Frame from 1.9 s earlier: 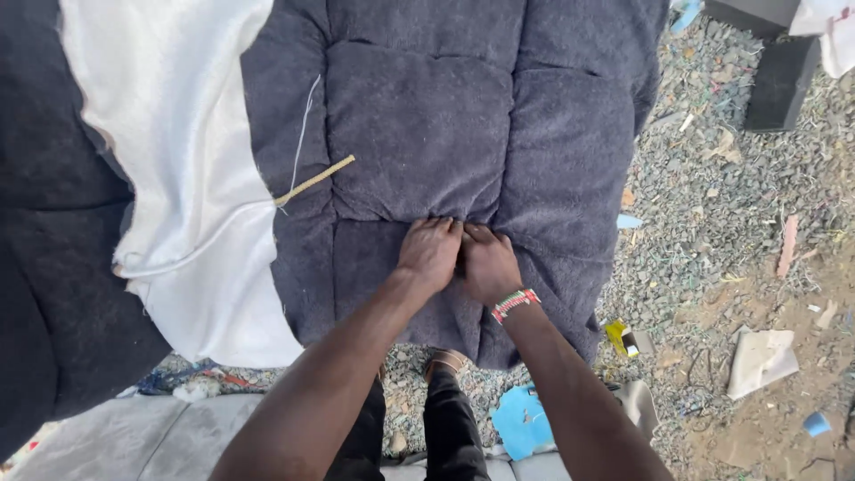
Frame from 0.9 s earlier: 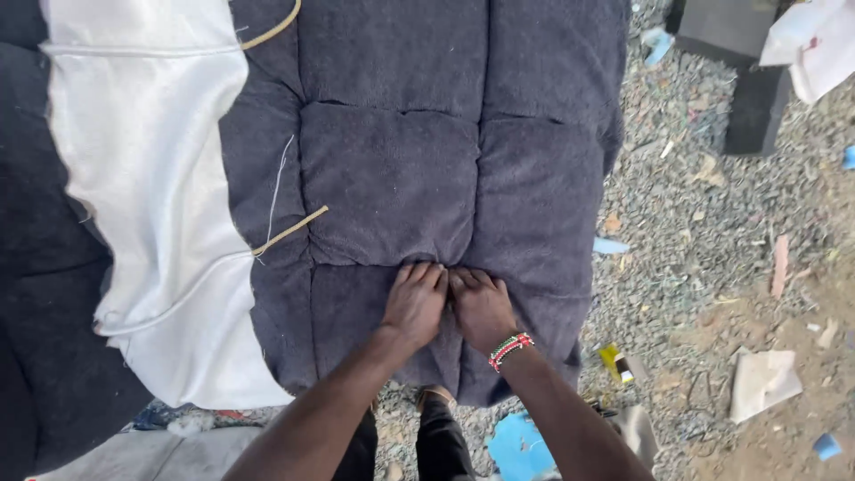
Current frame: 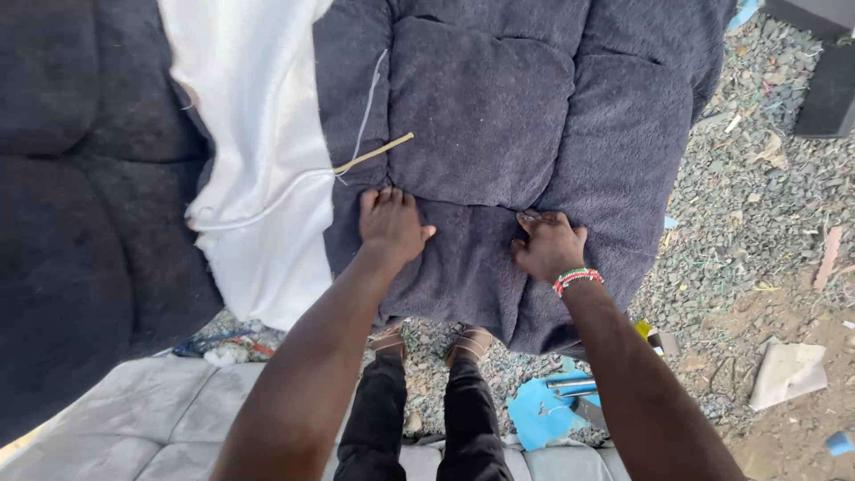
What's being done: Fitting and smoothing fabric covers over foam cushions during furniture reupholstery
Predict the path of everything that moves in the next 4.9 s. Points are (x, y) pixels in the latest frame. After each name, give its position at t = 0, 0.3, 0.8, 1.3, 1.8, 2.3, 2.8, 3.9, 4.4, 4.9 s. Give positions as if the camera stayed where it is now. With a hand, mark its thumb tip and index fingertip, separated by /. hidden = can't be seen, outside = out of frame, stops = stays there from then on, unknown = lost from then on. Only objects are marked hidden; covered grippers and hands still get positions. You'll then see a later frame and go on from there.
left hand: (435, 227)/(408, 202) (425, 254)/(407, 214) (409, 266)/(407, 199) (401, 260)/(407, 197) (488, 179)/(479, 175) (550, 78)/(555, 77) (554, 61)/(560, 40) (555, 102)/(566, 67) (553, 101)/(565, 65) (502, 270)/(512, 218)
right hand: (519, 244)/(521, 219) (434, 225)/(431, 210) (482, 215)/(483, 209) (512, 203)/(524, 215) (580, 81)/(575, 70) (555, 134)/(569, 107) (556, 66)/(560, 54) (540, 169)/(544, 158) (511, 202)/(531, 200) (513, 243)/(520, 215)

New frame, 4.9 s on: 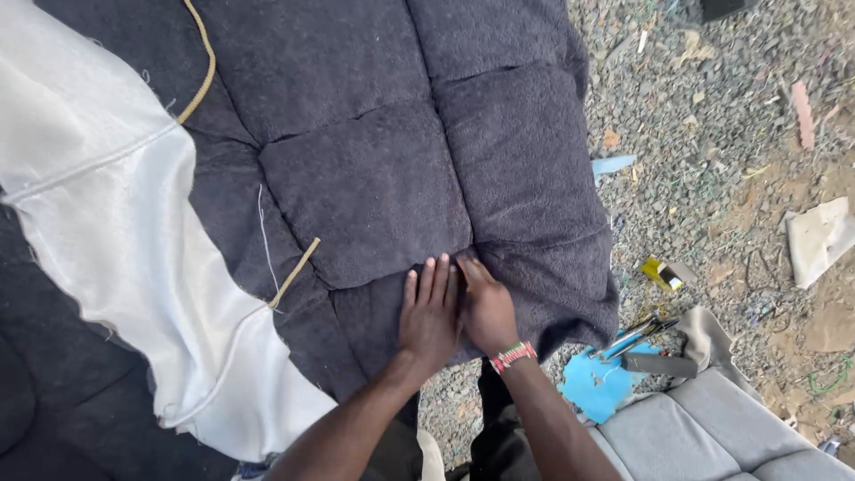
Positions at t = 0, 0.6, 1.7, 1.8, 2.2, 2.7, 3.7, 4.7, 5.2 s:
dark grey quilted fabric cover: (387, 174) (382, 175) (425, 174) (419, 171) (406, 171) (410, 170) (403, 171) (405, 168) (419, 165)
left hand: (464, 314)/(451, 264) (448, 284)/(449, 270) (541, 249)/(537, 236) (537, 259)/(535, 242) (531, 245)/(524, 237) (535, 217)/(529, 215) (523, 276)/(526, 237) (572, 247)/(573, 218) (571, 266)/(576, 233)
right hand: (464, 284)/(459, 255) (460, 258)/(471, 242) (576, 242)/(567, 230) (579, 257)/(564, 239) (564, 286)/(547, 269) (558, 290)/(546, 259) (541, 276)/(527, 250) (601, 243)/(593, 236) (597, 264)/(581, 232)

